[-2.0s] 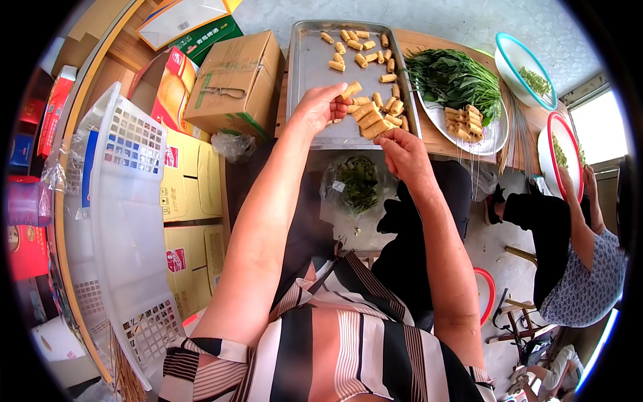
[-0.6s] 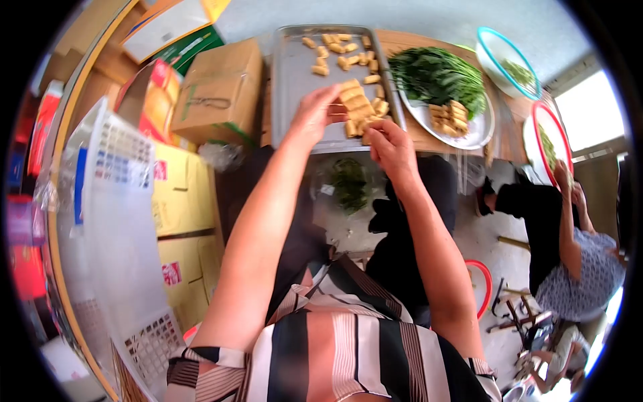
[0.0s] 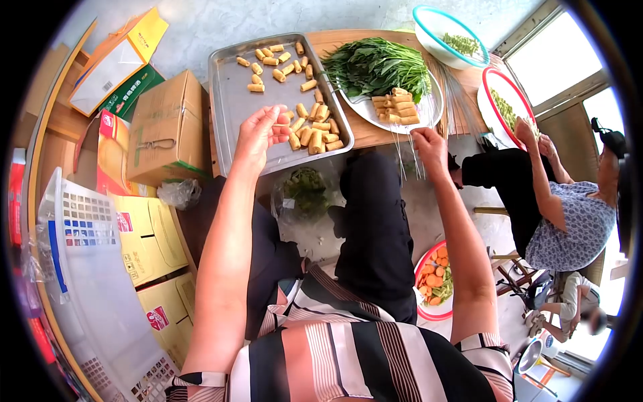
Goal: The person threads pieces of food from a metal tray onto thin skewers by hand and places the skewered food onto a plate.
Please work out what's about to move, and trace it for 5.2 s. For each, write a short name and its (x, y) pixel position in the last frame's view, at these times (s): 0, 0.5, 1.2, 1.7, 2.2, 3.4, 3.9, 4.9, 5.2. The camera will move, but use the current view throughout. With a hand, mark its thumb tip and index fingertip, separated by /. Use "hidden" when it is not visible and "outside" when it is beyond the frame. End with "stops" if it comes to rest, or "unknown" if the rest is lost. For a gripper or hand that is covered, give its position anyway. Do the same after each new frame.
metal skewer loaded with tofu rolls: (406, 110) (374, 107) stops
thin metal skewer: hidden hidden hidden (451, 118) (453, 122) (438, 122) (274, 135) (282, 141) (282, 143)
fried tofu roll: (400, 91) (368, 97) stops
left hand: (275, 108)/(284, 110) (286, 109)/(293, 113) (294, 118)/(298, 119) (306, 119)/(308, 122) unknown
right hand: (415, 133)/(412, 132) (377, 122)/(379, 123) (447, 154)/(445, 154) (447, 135)/(447, 140) (451, 141)/(451, 143) (442, 130)/(439, 135) (285, 156)/(289, 163) (295, 153)/(304, 155) (298, 151)/(302, 152)

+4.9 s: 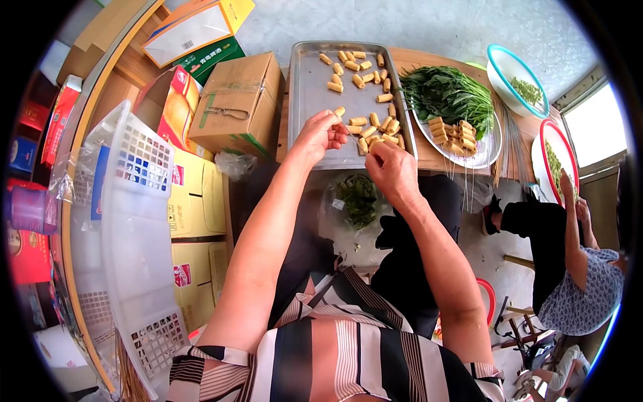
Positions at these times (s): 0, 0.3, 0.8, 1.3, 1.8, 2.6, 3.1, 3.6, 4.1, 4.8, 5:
thin metal skewer: (360, 142) (359, 144) (385, 155) (361, 177) (407, 148) (385, 154) (380, 156) (380, 155) (383, 154) stops
fried tofu roll: hidden hidden hidden hidden hidden (341, 103) (337, 102) (341, 104) (367, 122) stops
left hand: (339, 118)/(338, 124) (336, 121)/(337, 125) (319, 123)/(311, 130) (339, 114)/(346, 119) (367, 149)/(368, 146) (333, 103)/(340, 105) (329, 101)/(334, 103) (333, 103)/(337, 104) (355, 118)/(360, 118) (326, 146)/(326, 146) (317, 131)/(316, 128)
right hand: (371, 156)/(379, 160) (373, 155)/(376, 157) (383, 148)/(380, 155) (362, 155)/(357, 163) (410, 133)/(404, 134) (386, 149)/(374, 146) (378, 153)/(367, 150) (378, 152)/(367, 150) (377, 143)/(367, 142) (384, 143)/(374, 142) (383, 145)/(373, 144)

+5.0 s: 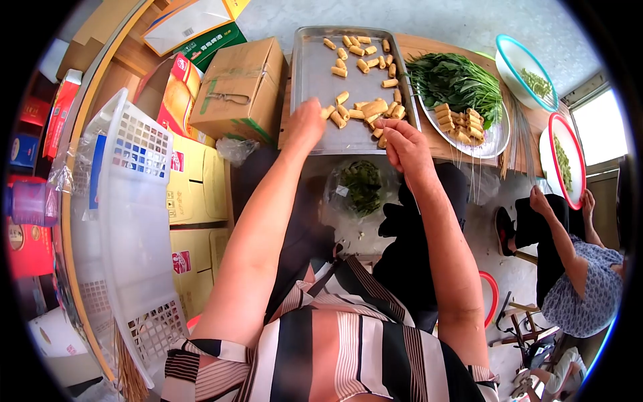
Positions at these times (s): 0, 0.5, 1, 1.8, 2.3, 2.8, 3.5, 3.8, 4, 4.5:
thin metal skewer: (387, 136) (370, 139) (369, 139) (371, 138) (375, 136) (386, 130) (384, 132) (371, 135) stops
fried tofu roll: (374, 109) (355, 118) (355, 119) (357, 119) (362, 115) (380, 111) (375, 117) (362, 124) stops
fried tofu roll: hidden (330, 94) (331, 92) (341, 94) (358, 103) (374, 100) (368, 106) (353, 114) stops
left hand: (320, 115)/(318, 113) (323, 92)/(329, 93) (323, 92)/(326, 91) (335, 95)/(332, 91) (350, 103)/(347, 97) (330, 107)/(332, 105) (330, 103)/(328, 102) (324, 94)/(326, 95) stops
right hand: (387, 129)/(377, 128) (373, 138)/(362, 137) (372, 139)/(362, 138) (373, 139)/(363, 138) (374, 134)/(365, 134) (386, 126)/(377, 126) (385, 133)/(375, 133) (373, 140)/(365, 139) stops

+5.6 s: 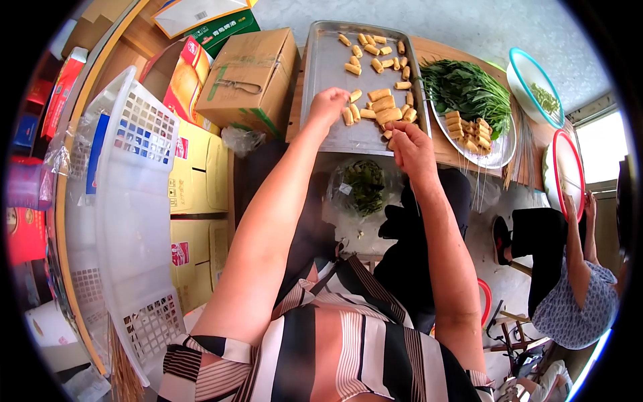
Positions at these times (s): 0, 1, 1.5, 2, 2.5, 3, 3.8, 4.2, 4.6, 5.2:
thin metal skewer: (392, 127) (392, 127) (380, 130) (379, 131) (379, 131) (381, 129) (369, 122) (417, 99) (478, 139) (469, 132)
fried tofu roll: (389, 116) (388, 118) (377, 124) (375, 126) (375, 125) (377, 123) (367, 118) (418, 101) (478, 141) (469, 137)
fried tofu roll: (383, 104) (383, 106) (369, 114) (368, 115) (368, 114) (370, 113) (361, 105) (413, 86) (476, 132) (468, 128)
fried tofu roll: (379, 94) (379, 96) (362, 104) (361, 105) (361, 105) (364, 103) (357, 96) (408, 74) (473, 125) (467, 121)
fried tofu roll: (348, 117) (351, 98) (347, 91) (348, 91) (353, 95) (360, 95) (354, 89) (405, 64) (471, 118) (467, 115)
left hand: (348, 98)/(349, 98) (350, 102)/(347, 101) (340, 88)/(347, 89) (342, 87)/(347, 89) (346, 89)/(349, 91) (355, 91)/(358, 94) (347, 85)/(347, 89) (348, 78)/(357, 87) (360, 84)/(369, 92) (340, 78)/(351, 82)
right hand: (394, 131)/(386, 130) (397, 134)/(389, 133) (387, 141)/(380, 140) (386, 142)/(378, 141) (386, 142)/(378, 140) (385, 139)/(379, 139) (371, 135)/(366, 136) (432, 128)/(430, 125) (475, 150)/(474, 150) (471, 140)/(474, 135)

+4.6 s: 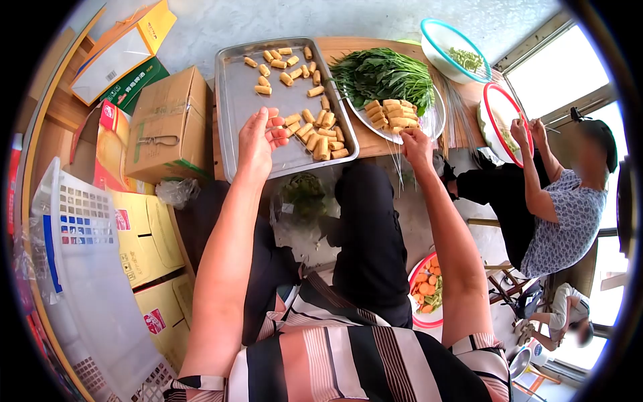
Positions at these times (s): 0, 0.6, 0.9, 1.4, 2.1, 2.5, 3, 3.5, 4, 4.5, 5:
thin metal skewer: (404, 121) (392, 117) stops
thin metal skewer: hidden hidden hidden hidden (276, 155) (305, 143) (362, 146) (356, 145) (349, 148) (345, 150) (317, 152)
fried tofu roll: hidden hidden hidden hidden hidden hidden hidden hidden hidden (301, 122) (269, 103)
left hand: (264, 110)/(276, 114) (245, 109)/(257, 109) (220, 113)/(233, 110) (218, 107)/(231, 105) (259, 108)/(268, 108) (308, 132)/(314, 141) (317, 140)/(315, 139) (337, 148)/(339, 150) (297, 161)/(296, 153) (299, 121)/(298, 122) (260, 102)/(266, 104)
right hand: (402, 134)/(401, 134) (394, 127)/(396, 120) (313, 130)/(315, 123) (294, 145)/(296, 144) (292, 177)/(287, 173) (310, 125)/(306, 128) (373, 104)/(362, 103) (368, 108)/(358, 104) (356, 110)/(346, 107) (342, 114)/(332, 114) (304, 135)/(292, 136)

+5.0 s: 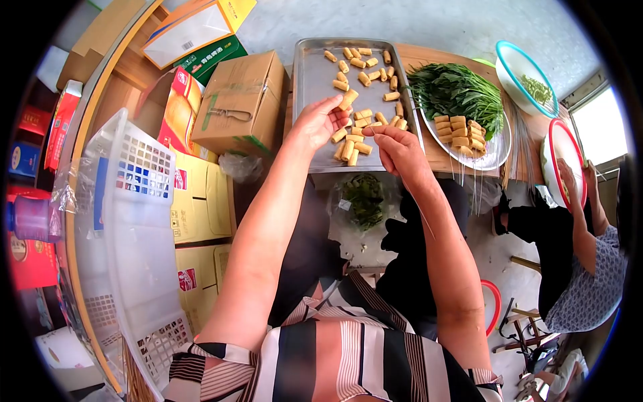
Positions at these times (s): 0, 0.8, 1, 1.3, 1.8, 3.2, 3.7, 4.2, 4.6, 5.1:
fried tofu roll: (348, 99) (348, 101) (349, 102) (364, 114) (386, 113) (367, 128) (367, 128) (368, 126) (370, 125) (385, 119)
fried tofu roll: (348, 151) (348, 151) (348, 151) (348, 151) hidden (346, 102) (348, 103) (350, 105) (367, 115) (384, 109)
left hand: (338, 96)/(344, 100) (339, 98)/(341, 101) (340, 99)/(342, 101) (355, 109)/(359, 111) (353, 150)/(353, 147) (338, 99)/(346, 102) (340, 99)/(348, 103) (342, 102)/(347, 104) (357, 112)/(365, 114) (347, 150)/(349, 152)
right hand: (378, 137)/(366, 135) (372, 138)/(361, 136) (372, 138)/(361, 137) (373, 133)/(363, 134) (388, 125)/(381, 129) (374, 140)/(366, 145) (372, 140)/(366, 146) unknown

